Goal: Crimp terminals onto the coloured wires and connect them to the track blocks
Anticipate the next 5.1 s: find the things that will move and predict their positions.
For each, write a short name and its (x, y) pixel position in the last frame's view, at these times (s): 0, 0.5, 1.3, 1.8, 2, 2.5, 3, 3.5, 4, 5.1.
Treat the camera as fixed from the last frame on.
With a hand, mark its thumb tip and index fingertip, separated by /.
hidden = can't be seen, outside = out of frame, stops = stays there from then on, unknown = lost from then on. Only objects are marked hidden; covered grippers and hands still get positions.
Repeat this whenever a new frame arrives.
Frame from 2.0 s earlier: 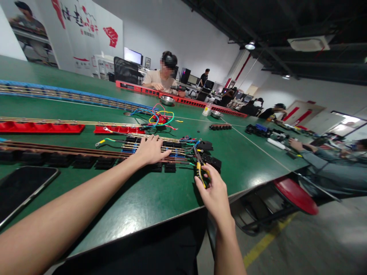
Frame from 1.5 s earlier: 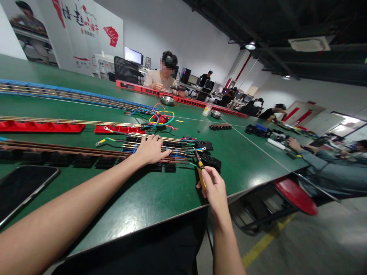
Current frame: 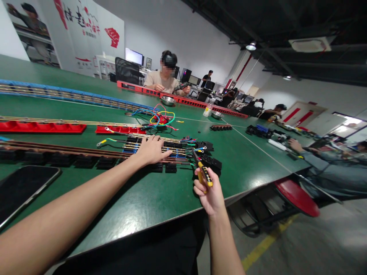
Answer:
yellow-handled pliers: (202, 168) (202, 166) (205, 166) (214, 171) (218, 176) (217, 176) (201, 190) (205, 183) (199, 174) (206, 180)
left hand: (172, 151)/(162, 147) (172, 151)/(162, 148) (172, 151)/(164, 147) (171, 150)/(163, 148) (171, 150)/(163, 148) (172, 151)/(163, 147) (169, 147)/(162, 145) (169, 147)/(162, 146) (169, 147)/(162, 146) (209, 204)/(215, 196)
right hand: (208, 168)/(200, 170) (215, 163)/(199, 165) (220, 164)/(201, 164) (232, 175)/(215, 172) (236, 181)/(219, 176) (232, 179)/(217, 174) (215, 189)/(200, 186) (215, 177)/(203, 179) (205, 178)/(209, 182) (210, 178)/(203, 185)

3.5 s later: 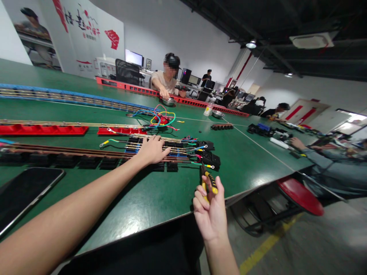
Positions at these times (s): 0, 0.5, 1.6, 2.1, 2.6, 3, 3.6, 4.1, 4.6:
yellow-handled pliers: (206, 183) (200, 174) (207, 179) (207, 180) (204, 180) (202, 177) (204, 176) (207, 181) (205, 179)
left hand: (170, 148)/(163, 146) (170, 148)/(163, 146) (211, 204)/(216, 195) (205, 201)/(214, 203) (177, 151)/(172, 151) (176, 153)/(172, 150) (175, 153)/(171, 150) (174, 153)/(172, 150) (172, 153)/(171, 151)
right hand: (216, 176)/(205, 179) (206, 178)/(211, 182) (211, 178)/(204, 184) (208, 176)/(204, 185) (199, 183)/(205, 189) (197, 186)/(202, 191) (201, 186)/(201, 185) (203, 180)/(200, 185) (208, 172)/(206, 179)

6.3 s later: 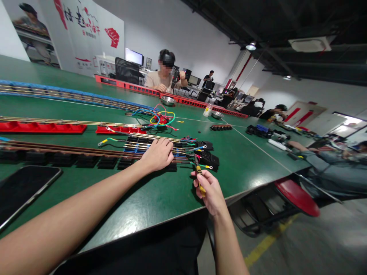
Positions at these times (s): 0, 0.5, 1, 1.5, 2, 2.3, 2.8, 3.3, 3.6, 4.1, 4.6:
yellow-handled pliers: (199, 174) (195, 171) (193, 172) (194, 171) (196, 172) (202, 173) (212, 182) (210, 185) (203, 179) (198, 176) (197, 177)
right hand: (197, 174)/(195, 175) (187, 179)/(194, 180) (183, 182)/(192, 182) (184, 181)/(191, 182) (191, 176)/(195, 179) (200, 173)/(197, 173) (222, 177)/(212, 183) (219, 180)/(210, 184) (202, 181)/(203, 184) (192, 192)/(200, 189) (192, 195)/(198, 191)

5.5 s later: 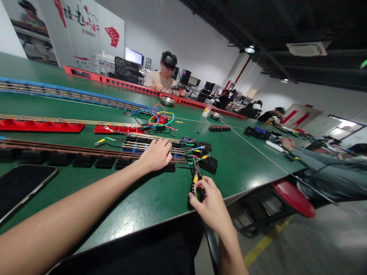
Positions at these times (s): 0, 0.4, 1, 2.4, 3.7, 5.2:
yellow-handled pliers: (197, 176) (197, 177) (202, 181) (214, 186) (197, 171) (196, 172)
right hand: (192, 194)/(194, 190) (193, 187)/(194, 188) (205, 179)/(197, 182) (222, 181)/(210, 192) (192, 181)/(199, 181) (191, 181)/(196, 182)

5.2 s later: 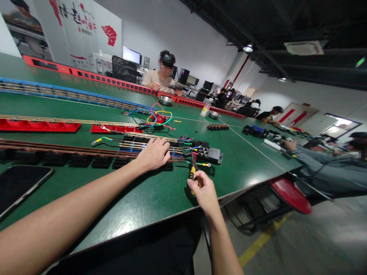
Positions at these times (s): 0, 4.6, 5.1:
yellow-handled pliers: (194, 171) (200, 163) (200, 163)
right hand: (188, 179)/(193, 181) (206, 176)/(201, 170) (208, 177)/(201, 173)

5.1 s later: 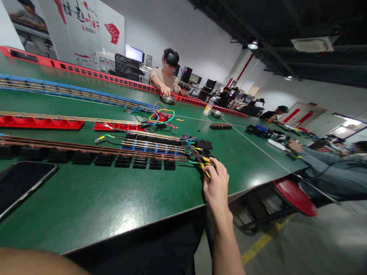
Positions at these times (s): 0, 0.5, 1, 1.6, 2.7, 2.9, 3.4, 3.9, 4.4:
yellow-handled pliers: (202, 163) (201, 164) (200, 166) (197, 167) (204, 170) (207, 173) (205, 171) (197, 153) (195, 142)
right hand: (210, 177)/(203, 172) (204, 177)/(202, 170) (199, 173)/(204, 168) (204, 166)/(196, 168) (211, 166)/(202, 171) (217, 169)/(207, 174) (213, 169)/(203, 173) (205, 142)/(196, 151) (201, 132)/(194, 142)

